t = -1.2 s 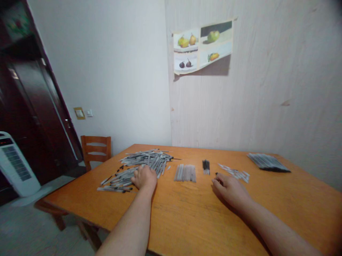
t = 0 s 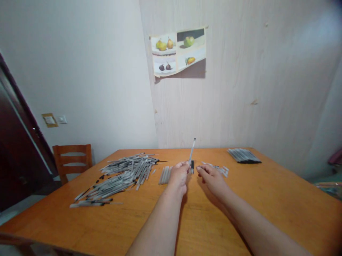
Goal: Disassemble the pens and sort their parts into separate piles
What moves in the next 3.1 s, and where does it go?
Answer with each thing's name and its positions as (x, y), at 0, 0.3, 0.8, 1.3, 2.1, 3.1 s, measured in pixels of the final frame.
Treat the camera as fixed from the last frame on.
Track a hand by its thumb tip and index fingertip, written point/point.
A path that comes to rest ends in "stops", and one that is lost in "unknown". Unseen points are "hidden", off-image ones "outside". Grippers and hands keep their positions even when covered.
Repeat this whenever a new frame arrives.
translucent pen barrel: (191, 154) (201, 158) (192, 163) (187, 162) (182, 163) (170, 161)
clear pen cap: hidden hidden hidden hidden (190, 174) (225, 162)
left hand: (191, 161)/(190, 166) (202, 169)/(200, 172) (191, 164)/(194, 166) (187, 162)/(191, 164) (183, 160)/(186, 165) (171, 160)/(174, 162)
right hand: (198, 168)/(198, 174) (199, 166)/(198, 173) (193, 174)/(193, 180) (190, 175)/(190, 181) (187, 172)/(188, 181) (223, 162)/(223, 166)

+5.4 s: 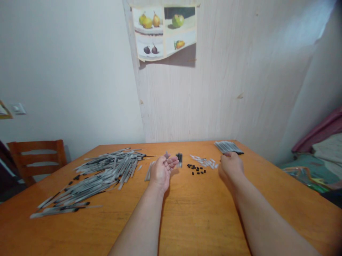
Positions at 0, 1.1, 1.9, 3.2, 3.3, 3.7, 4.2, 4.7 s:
left hand: (167, 157)/(170, 156) (176, 157)/(177, 156) (177, 157)/(176, 162) (178, 157)/(177, 163) (179, 157)/(177, 163) (178, 157)/(177, 163) (179, 157)/(177, 163) (176, 157)/(174, 163)
right hand: (223, 158)/(223, 156) (186, 164)/(184, 170) (183, 165)/(183, 173) (184, 164)/(184, 172) (183, 166)/(184, 172) (183, 168)/(186, 169) (184, 169)/(185, 173) (188, 170)/(188, 172)

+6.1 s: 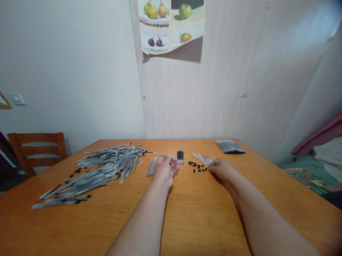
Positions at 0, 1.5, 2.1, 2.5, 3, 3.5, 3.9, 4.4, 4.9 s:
translucent pen barrel: (166, 156) (158, 154) (153, 154) (153, 154) (155, 154) (155, 153) (156, 154) (157, 152) (151, 150)
black ink refill: (177, 161) (181, 162) (188, 157) (186, 157) (182, 157) (182, 157) (182, 157) hidden hidden
left hand: (170, 155)/(170, 158) (164, 151)/(165, 155) (155, 149)/(157, 154) (157, 149)/(159, 155) (159, 150)/(161, 155) (159, 151)/(161, 155) (160, 149)/(162, 155) (163, 153)/(165, 156) (156, 153)/(154, 152)
right hand: (211, 170)/(213, 172) (193, 167)/(193, 171) (198, 164)/(200, 168) (191, 160)/(194, 164) (186, 161)/(189, 165) (184, 161)/(187, 166) (184, 162)/(187, 166) (184, 167)/(185, 170) (184, 176)/(187, 182)

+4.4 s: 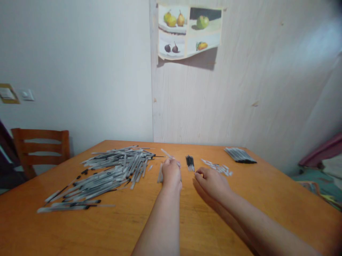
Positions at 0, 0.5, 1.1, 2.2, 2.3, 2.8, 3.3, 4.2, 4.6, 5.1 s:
translucent pen barrel: (169, 156) (163, 154) (168, 155) hidden hidden hidden hidden hidden hidden hidden
left hand: (176, 158)/(178, 161) (169, 158)/(166, 157) (168, 161)/(166, 160) (171, 173)/(170, 170) (171, 173)/(170, 170) (171, 173)/(170, 171) (171, 173)/(169, 171) (171, 172)/(169, 170) (172, 171)/(169, 170) (164, 168)/(162, 168)
right hand: (197, 174)/(197, 177) (198, 184)/(200, 190) (195, 189)/(194, 189) stops

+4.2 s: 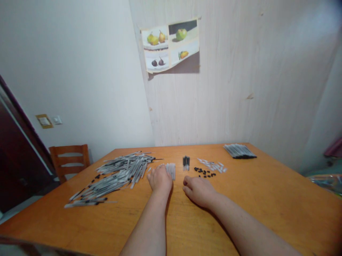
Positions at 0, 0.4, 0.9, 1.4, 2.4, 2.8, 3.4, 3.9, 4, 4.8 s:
translucent pen with black ends: hidden hidden hidden hidden hidden (117, 176) (150, 148) (183, 148) (185, 149) (179, 156)
left hand: (166, 173)/(165, 171) (166, 172)/(165, 171) (159, 169)/(159, 170) (133, 171)/(132, 171) (128, 173)/(128, 173) (129, 170)/(128, 172) (148, 155)/(149, 161) (185, 157)/(183, 162) (186, 158)/(186, 164) (181, 158)/(184, 160)
right hand: (186, 188)/(186, 187) (186, 188)/(187, 187) (186, 188)/(188, 188) (187, 189)/(188, 189) (186, 189)/(187, 190) (187, 189)/(188, 189) (186, 188)/(188, 189) (186, 166)/(185, 173) (188, 165)/(185, 172) (186, 168)/(184, 177)

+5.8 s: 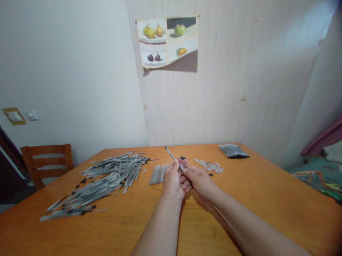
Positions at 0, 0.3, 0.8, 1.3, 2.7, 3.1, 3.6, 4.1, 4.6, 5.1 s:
translucent pen with black ends: (173, 158) (173, 159) (161, 159) (166, 158) (172, 159) (183, 159) (192, 165) (181, 161) (178, 160) (177, 160)
clear pen cap: (182, 169) (183, 169) (183, 171) (225, 160) (226, 166) hidden hidden hidden hidden hidden
left hand: (177, 158)/(180, 161) (177, 160)/(180, 162) (165, 159)/(167, 161) (171, 160)/(172, 162) (178, 162)/(178, 165) (187, 166)/(187, 169) (191, 172)/(189, 166) (190, 162)/(189, 161) (185, 160)/(186, 163) (183, 160)/(183, 164)
right hand: (182, 168)/(183, 176) (181, 169)/(183, 178) (185, 174)/(186, 181) (225, 161)/(225, 165) (229, 166)/(228, 162) (215, 155)/(212, 157) (201, 157)/(202, 161) (194, 162)/(195, 164) (194, 163)/(191, 172) (190, 166)/(192, 170)

